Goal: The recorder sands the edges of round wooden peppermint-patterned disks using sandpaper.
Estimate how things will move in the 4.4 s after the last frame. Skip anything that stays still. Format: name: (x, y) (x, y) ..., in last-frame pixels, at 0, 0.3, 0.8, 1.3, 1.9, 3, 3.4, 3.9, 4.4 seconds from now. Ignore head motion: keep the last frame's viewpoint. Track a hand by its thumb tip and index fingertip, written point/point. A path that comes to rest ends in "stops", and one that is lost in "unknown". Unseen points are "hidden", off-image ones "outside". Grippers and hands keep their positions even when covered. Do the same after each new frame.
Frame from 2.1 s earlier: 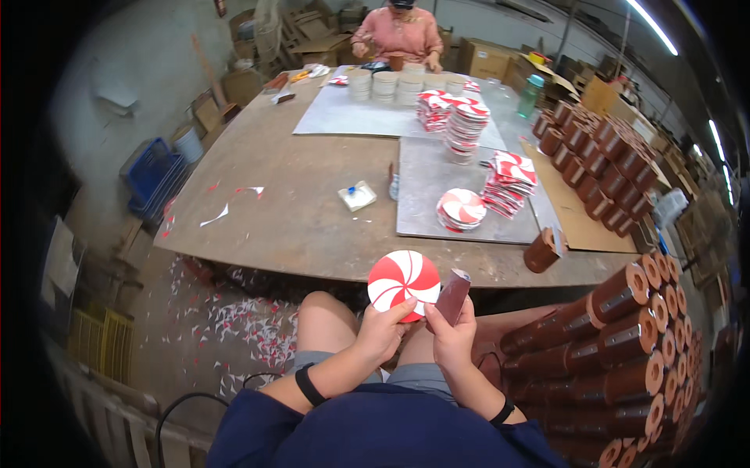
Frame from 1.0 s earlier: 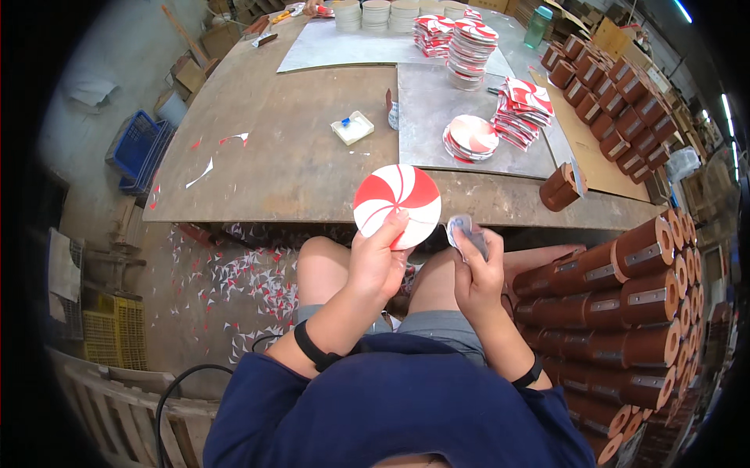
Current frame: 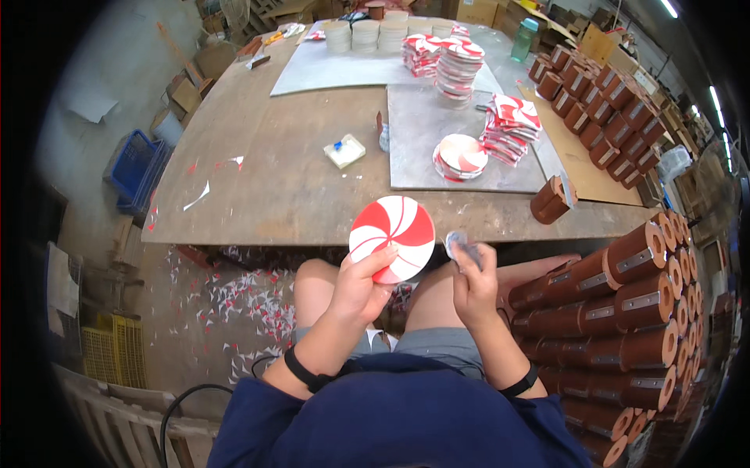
red and white peppermint disk: (391, 239) (393, 245) (401, 254) (393, 267) (394, 277) (402, 237) (407, 244) (397, 250) (399, 256)
folded brown sandpaper: (463, 249) (465, 251) (448, 278) (470, 252) (474, 248) (490, 236) (456, 269) (468, 248) (456, 280)
left hand: (392, 245)/(397, 224) (393, 254)/(396, 231) (394, 265)/(399, 244) (390, 275)/(396, 241) (390, 291)/(403, 256) (407, 243)/(410, 228) (408, 255)/(414, 235) (394, 267)/(406, 244) (395, 274)/(403, 244)
right hand: (456, 267)/(451, 246) (460, 269)/(455, 250) (457, 282)/(445, 268) (463, 274)/(457, 256) (464, 262)/(464, 247) (478, 257)/(476, 237) (458, 275)/(447, 266) (465, 265)/(458, 252) (457, 285)/(444, 279)

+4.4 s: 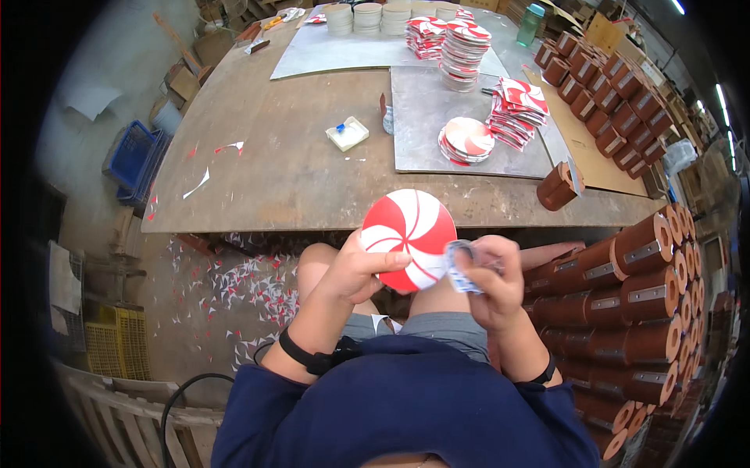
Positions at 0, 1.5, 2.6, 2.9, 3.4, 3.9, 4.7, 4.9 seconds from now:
red and white peppermint disk: (408, 240) (400, 217) (405, 226) (404, 231) (409, 238) (407, 245) (419, 260) (419, 268)
folded brown sandpaper: (466, 264) (486, 202) (474, 230) (479, 224) (460, 254) (480, 233) (686, 274) (681, 257)
left hand: (404, 258)/(412, 227) (404, 217)/(408, 201) (405, 236)/(409, 211) (407, 240)/(410, 212) (406, 246)/(412, 217) (405, 257)/(412, 222) (411, 275)/(426, 245) (419, 280)/(431, 252)
right hand: (467, 270)/(455, 264) (469, 224)/(471, 197) (470, 251)/(461, 229) (470, 248)/(466, 223) (462, 259)/(457, 241) (467, 254)/(467, 235) (678, 272)/(686, 258) (654, 253)/(663, 232)

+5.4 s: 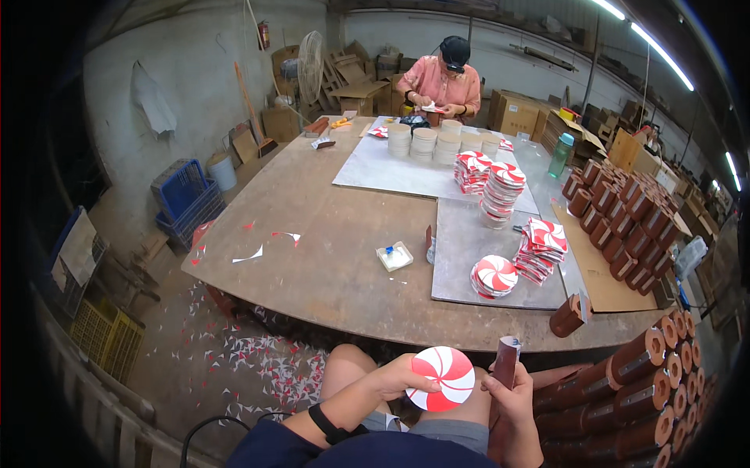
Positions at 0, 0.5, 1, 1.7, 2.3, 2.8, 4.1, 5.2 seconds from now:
red and white peppermint disk: (441, 378) (438, 383) (438, 358) (436, 342) (434, 327) (435, 328) (431, 344) (429, 347)
folded brown sandpaper: (506, 362) (491, 366) (490, 355) (491, 348) (460, 366) (469, 372) (492, 351) (490, 365)
left hand: (437, 386)/(448, 369) (435, 391)/(446, 372) (393, 340)/(410, 338) unknown
right hand: (487, 381)/(494, 367) (469, 388)/(480, 362) (466, 370)/(480, 351) (485, 367)/(486, 344) (461, 378)/(456, 365) (466, 381)/(461, 371) (485, 372)/(482, 354) (472, 379)/(474, 363)

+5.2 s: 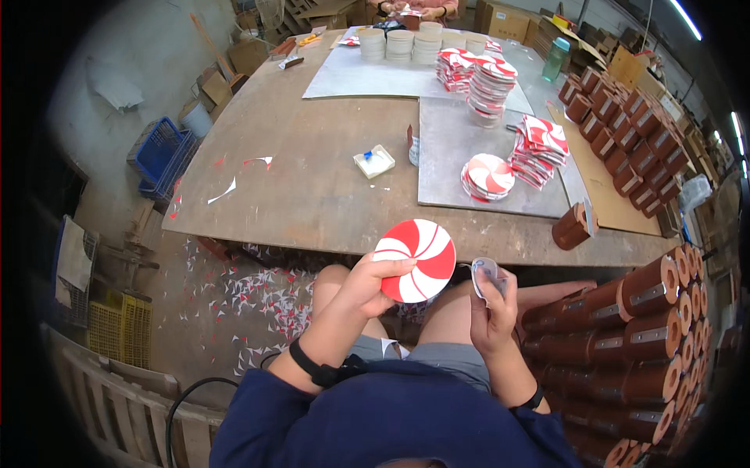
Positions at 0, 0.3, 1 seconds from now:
red and white peppermint disk: (415, 260) (416, 269) (432, 250)
folded brown sandpaper: (487, 278) (495, 264) (496, 252)
left hand: (410, 263)/(421, 246) (409, 270)/(425, 249) (427, 256)/(433, 238)
right hand: (468, 295)/(468, 277) (483, 278)/(486, 257) (476, 262)/(487, 250)

